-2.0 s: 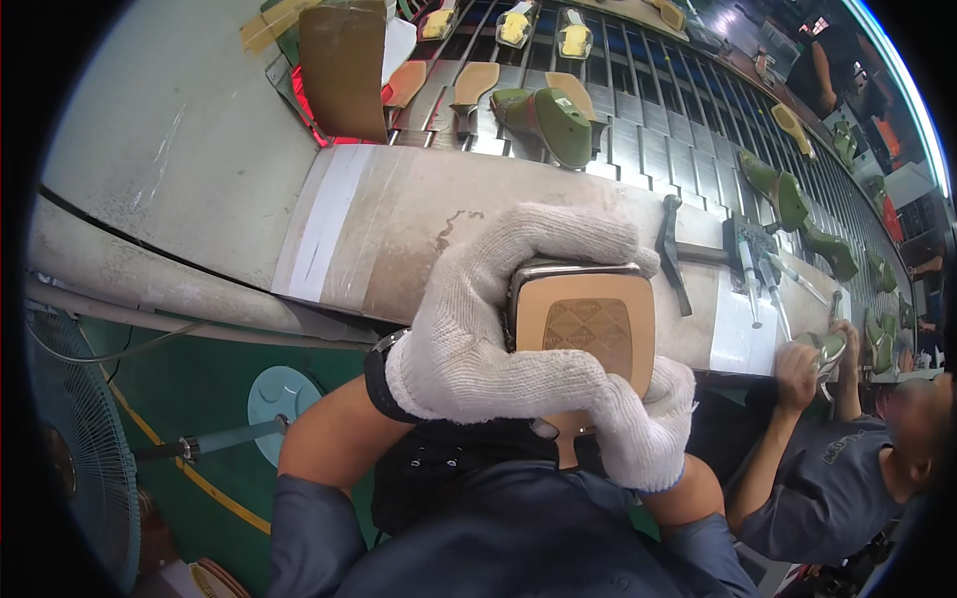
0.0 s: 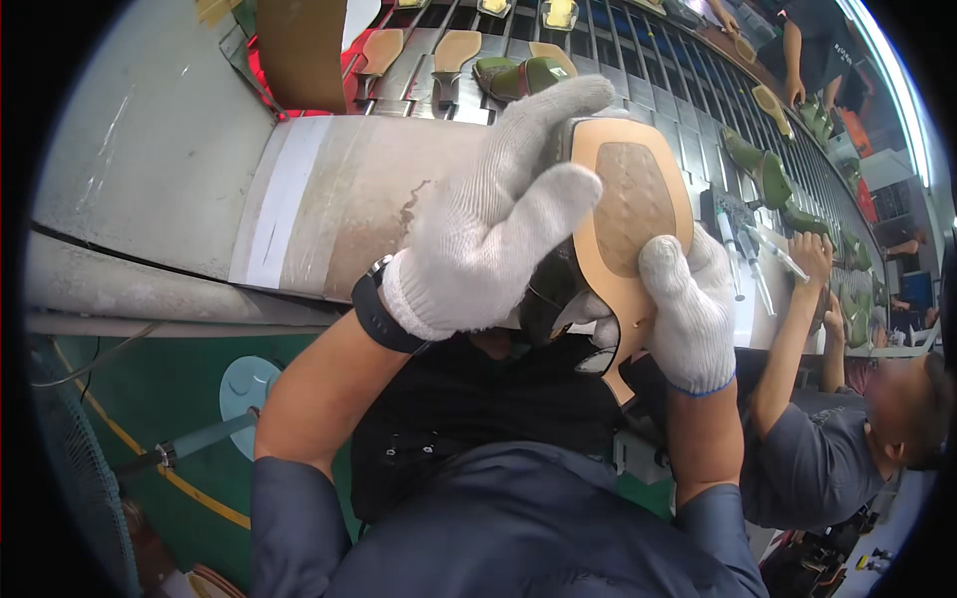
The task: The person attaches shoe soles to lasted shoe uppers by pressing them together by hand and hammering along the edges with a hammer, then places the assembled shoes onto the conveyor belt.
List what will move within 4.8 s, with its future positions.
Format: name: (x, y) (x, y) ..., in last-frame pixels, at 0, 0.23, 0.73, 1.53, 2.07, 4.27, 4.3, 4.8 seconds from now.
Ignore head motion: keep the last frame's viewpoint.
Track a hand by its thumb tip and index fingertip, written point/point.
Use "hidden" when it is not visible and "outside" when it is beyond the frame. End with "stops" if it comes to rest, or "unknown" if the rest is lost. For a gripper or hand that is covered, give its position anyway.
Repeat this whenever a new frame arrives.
silver heeled shoe with tan sole on green last: (606, 239) (600, 251) (470, 332) (460, 320) (465, 338) (486, 291) (486, 290) (485, 281)
left hand: (582, 163)/(594, 92) (572, 228)/(575, 112) (495, 369)/(395, 234) (481, 343)/(384, 242) (471, 352)/(427, 272) (415, 212)/(515, 211) (411, 214)/(512, 211) (466, 143)/(510, 166)
right hand: (649, 227)/(608, 207) (632, 256)/(584, 244) (519, 373)/(532, 355) (480, 406)/(505, 397) (480, 424)/(512, 416) (523, 314)/(497, 255) (521, 314)/(496, 254) (494, 229)/(483, 188)

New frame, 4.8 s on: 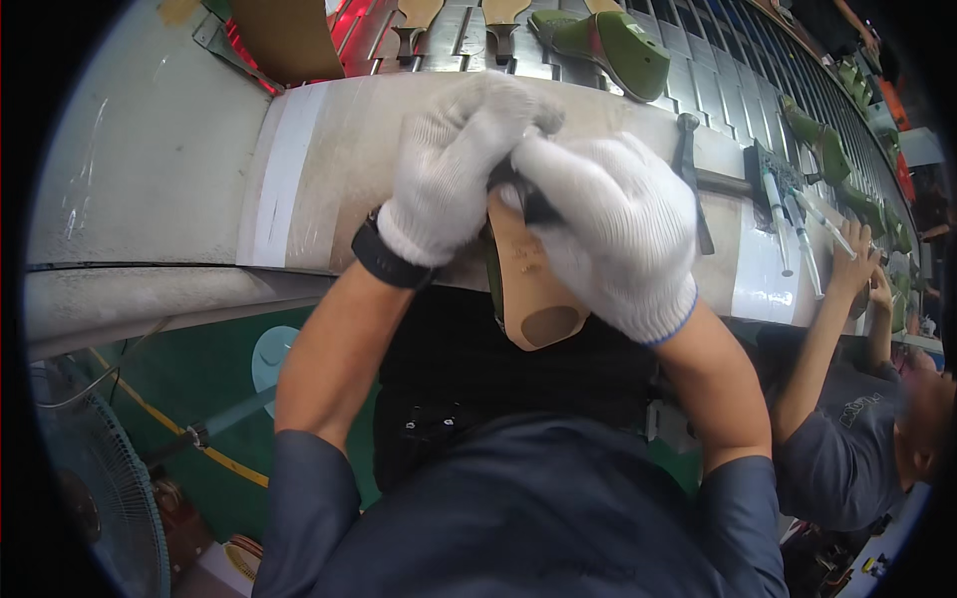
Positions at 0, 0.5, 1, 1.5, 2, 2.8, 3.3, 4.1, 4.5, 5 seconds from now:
silver heeled shoe with tan sole on green last: (526, 254) (558, 229) (562, 230) (566, 234) (561, 229) (531, 187) (534, 179) (550, 181) (560, 189) (568, 191)
left hand: (498, 93)/(550, 119) (582, 89)/(597, 98) (589, 97)/(605, 105) (591, 97)/(602, 103) (589, 92)/(601, 98) (512, 263)/(483, 219) (528, 220)/(500, 135) (523, 217)/(528, 133) (514, 221)/(540, 142) (525, 219)/(555, 137)
right hand: (536, 193)/(521, 145) (570, 175)/(579, 199) (555, 151)/(561, 124) (554, 169)/(559, 124) (555, 212)/(552, 157) (584, 212)/(578, 152) (576, 206)/(584, 189) (580, 207)/(593, 183) (602, 214)/(614, 124) (603, 221)/(621, 128)

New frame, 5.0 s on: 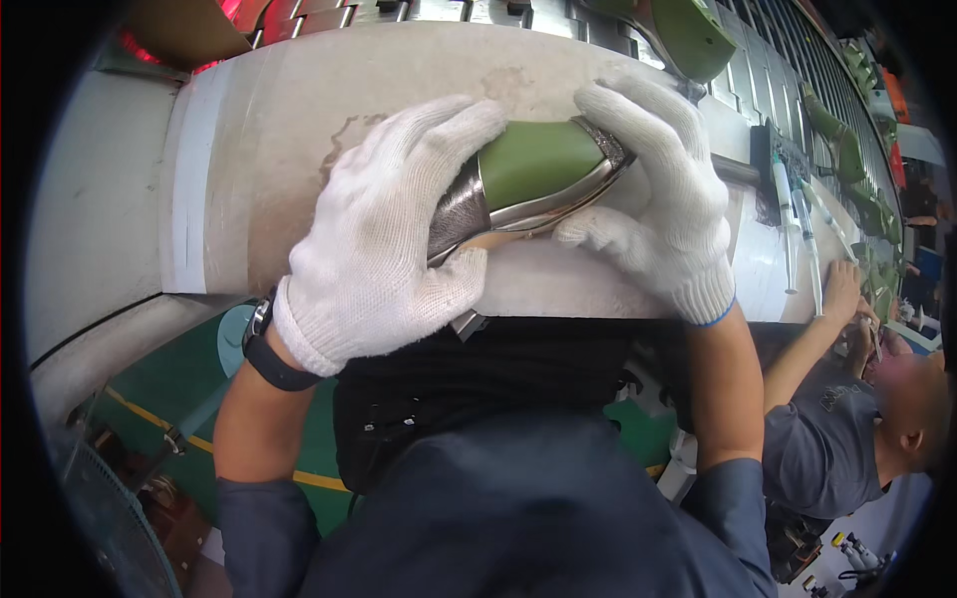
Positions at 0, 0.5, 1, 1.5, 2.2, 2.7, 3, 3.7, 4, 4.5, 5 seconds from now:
silver heeled shoe with tan sole on green last: (508, 187) (509, 185) (529, 210) (546, 213) (555, 199) (555, 193) (579, 195) (581, 200) (575, 208) (520, 215) (496, 217)
black cobbler's hammer: (725, 167) (725, 167) (725, 167) (684, 199) (669, 263) (709, 238) (728, 201) (741, 129) (718, 243) (599, 362) (563, 379)
left hand: (450, 226)/(489, 111) (455, 232)/(498, 116) (466, 256)/(484, 132) (606, 123)/(603, 94) (563, 239)/(593, 75) (561, 223)/(594, 73) (562, 229)/(604, 87) (555, 234)/(597, 88) (553, 226)/(598, 90) (523, 235)/(552, 84) (491, 215)/(513, 133)
right hand: (558, 222)/(590, 95) (529, 212)/(595, 91) (700, 172)/(714, 118) (707, 197)/(687, 148) (642, 247)/(624, 206) (636, 233)/(647, 179) (667, 198)/(663, 150) (702, 105)/(676, 85) (641, 226)/(646, 177) (536, 308)/(573, 266) (507, 340)/(519, 299)

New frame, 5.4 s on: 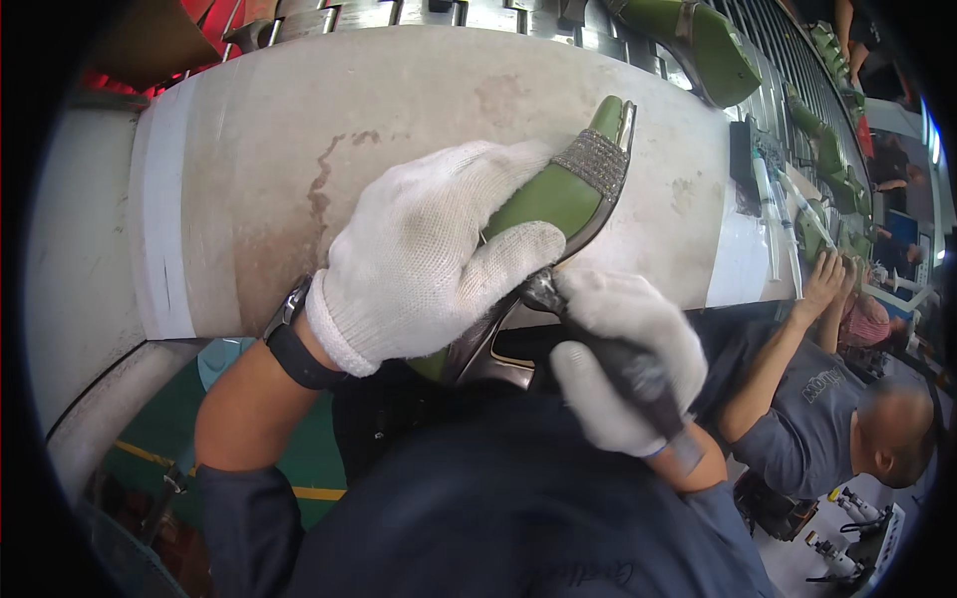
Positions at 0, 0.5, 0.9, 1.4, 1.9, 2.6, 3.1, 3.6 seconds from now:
silver heeled shoe with tan sole on green last: (531, 224) (540, 234) (568, 214) (565, 213) (619, 119) (705, 386) (477, 249) (488, 244)
black cobbler's hammer: (621, 366) (615, 391) (764, 272) (734, 196) (689, 175) (871, 460) (641, 380) (712, 357)
left hand: (538, 232)/(548, 146) (542, 222)/(554, 145) (606, 234)/(586, 121) (595, 222)/(580, 130) (688, 241)/outside (718, 360)/(848, 288) (521, 305)/(529, 287) (543, 330)/(536, 290)
right hand: (551, 350)/(570, 316) (537, 366)/(560, 335) (702, 249)/(716, 202) (664, 179)/(656, 140) (658, 136)/(641, 120) (804, 499)/(877, 408) (600, 375)/(606, 337) (661, 389)/(676, 324)

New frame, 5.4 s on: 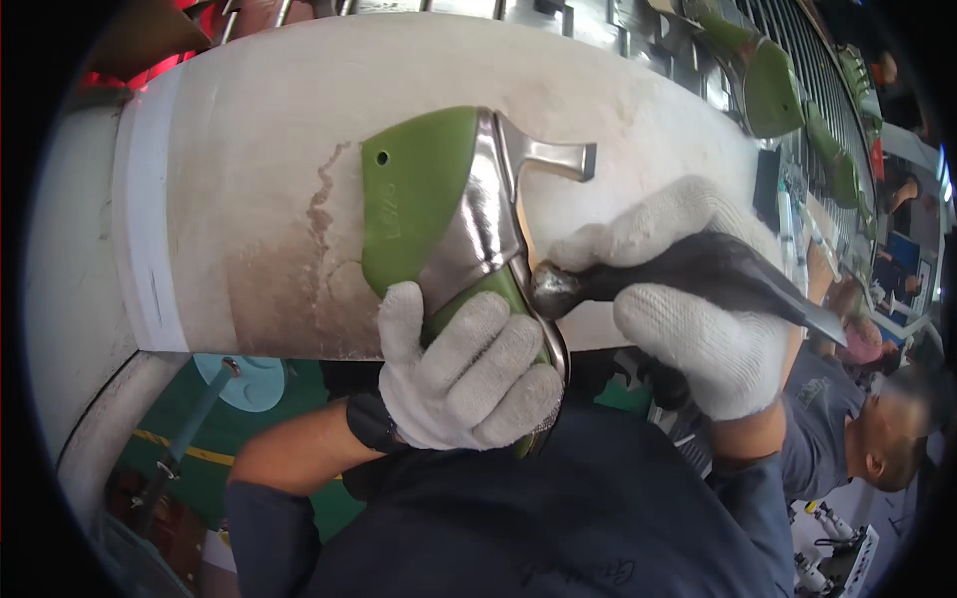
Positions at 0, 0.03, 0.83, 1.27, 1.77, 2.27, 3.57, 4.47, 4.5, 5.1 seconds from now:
silver heeled shoe with tan sole on green last: (471, 262) (471, 262) (484, 251) (473, 249) (519, 260) (526, 259) (532, 214) outside stops
black cobbler's hammer: (691, 274) (685, 266) (684, 231) (685, 227) (696, 377) (721, 358) (736, 205) (717, 214) stops
tan sole with heel: (741, 10) (741, 10) (741, 10) (741, 10) (741, 10) (741, 10) (741, 10) (741, 10) (741, 10) outside
left hand: (540, 349)/(554, 357) (543, 350)/(557, 358) (544, 345)/(565, 334) (515, 326)/(549, 320) (527, 340)/(624, 293) (543, 326)/(635, 289) (579, 318)/(685, 257) (670, 189)/(677, 130) (674, 187)/(681, 129) (658, 207)/(676, 150)
right hand: (610, 313)/(609, 255) (603, 304)/(599, 248) (717, 156)/(647, 173) (687, 155)/(627, 182) (737, 372)/(715, 343) (771, 359)/(722, 326) (715, 246)/(746, 209) outside outside outside

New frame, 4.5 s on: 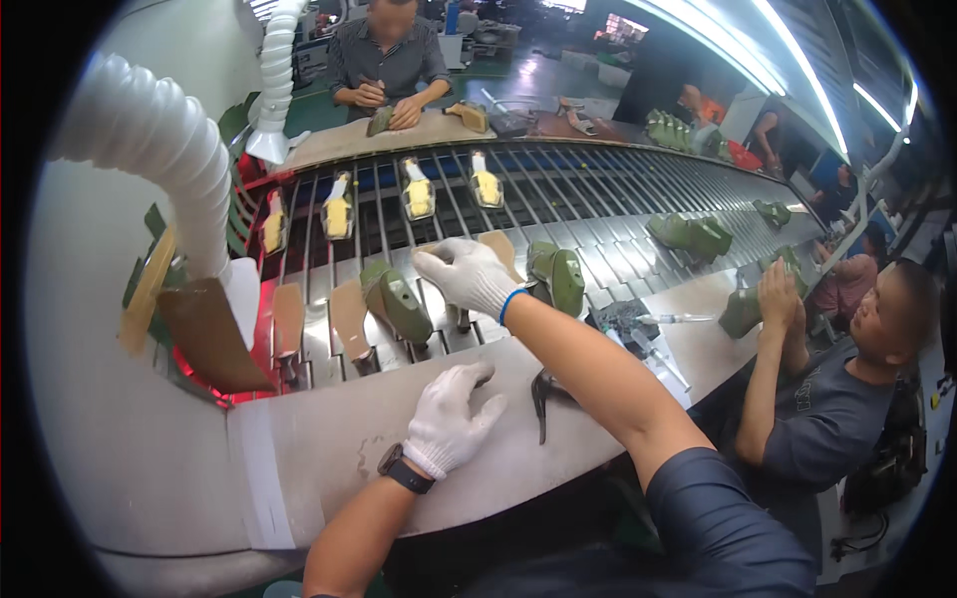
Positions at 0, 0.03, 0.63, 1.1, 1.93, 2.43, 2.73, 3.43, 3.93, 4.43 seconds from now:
tan sole with heel: (501, 254) (501, 254) (496, 168) (485, 169) (453, 394) (440, 416) (443, 399) (501, 489) (501, 482) (514, 525)
lasted shoe upper with yellow bottom: (484, 182) (484, 182) (484, 182) (493, 157) (337, 440) (341, 481) (339, 474) (343, 474) (352, 461) (354, 492)
left hand: (500, 400)/(487, 370) (501, 398)/(488, 368) (501, 412)/(492, 380) (498, 435)/(497, 408) (359, 456)/(330, 414) (313, 475)/(311, 434) (305, 470)/(314, 431) (317, 463)/(327, 424) (347, 461)/(335, 403) (327, 456)/(309, 386)
right hand: (421, 279)/(445, 267) (439, 271)/(464, 256) (504, 179)/(523, 180) (489, 187)/(509, 167) (436, 395)/(435, 389) (423, 444)/(438, 463) (447, 428)/(453, 446) (544, 526)/(519, 514) (499, 539)/(491, 538) (493, 541)/(468, 530)

